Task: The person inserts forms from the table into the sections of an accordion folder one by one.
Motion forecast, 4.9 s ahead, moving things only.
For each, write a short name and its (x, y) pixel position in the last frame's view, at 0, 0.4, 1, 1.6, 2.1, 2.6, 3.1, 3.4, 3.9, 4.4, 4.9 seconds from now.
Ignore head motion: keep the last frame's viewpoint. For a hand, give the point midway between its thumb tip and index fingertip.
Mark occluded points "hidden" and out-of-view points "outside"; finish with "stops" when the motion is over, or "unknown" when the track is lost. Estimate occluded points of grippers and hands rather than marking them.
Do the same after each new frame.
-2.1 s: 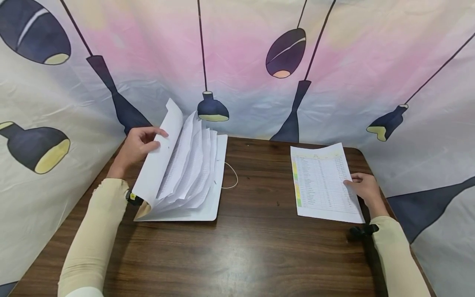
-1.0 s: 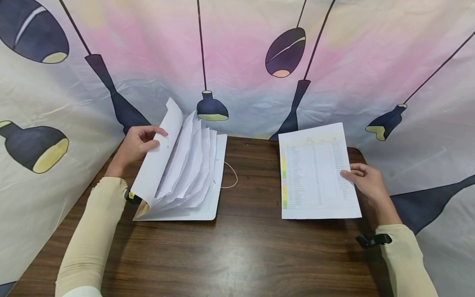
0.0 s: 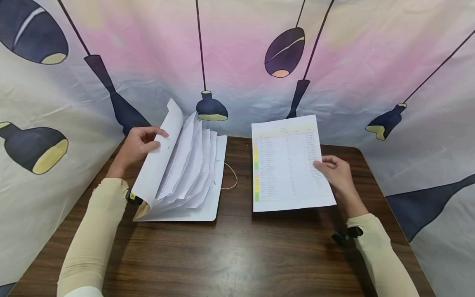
white printed form with colored margin: (289, 165) (273, 164) (257, 169) (249, 171) (246, 169) (237, 169) (231, 170) (227, 169) (224, 174) (221, 175) (217, 175)
right hand: (311, 161) (294, 160) (276, 163) (267, 163) (262, 162) (256, 163) (250, 166) (246, 165) (240, 169) (231, 169) (219, 170)

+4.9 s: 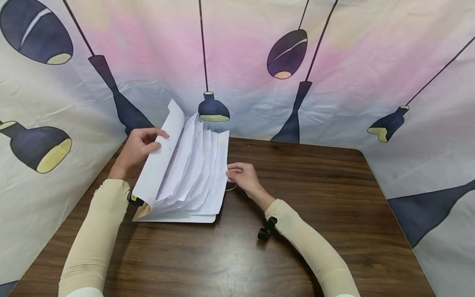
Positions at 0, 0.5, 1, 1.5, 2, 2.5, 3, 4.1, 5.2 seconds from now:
accordion folder with yellow cartoon cover: (181, 173) (181, 173) (181, 173) (182, 173) (182, 173) (184, 175) (185, 176) (187, 180) (188, 181)
left hand: (157, 140) (157, 140) (158, 140) (158, 140) (160, 141) (163, 142) (172, 146) (201, 164) (210, 177)
right hand: (220, 170) (214, 171) (210, 172) (210, 173) (214, 173) (213, 187) (213, 192) stops

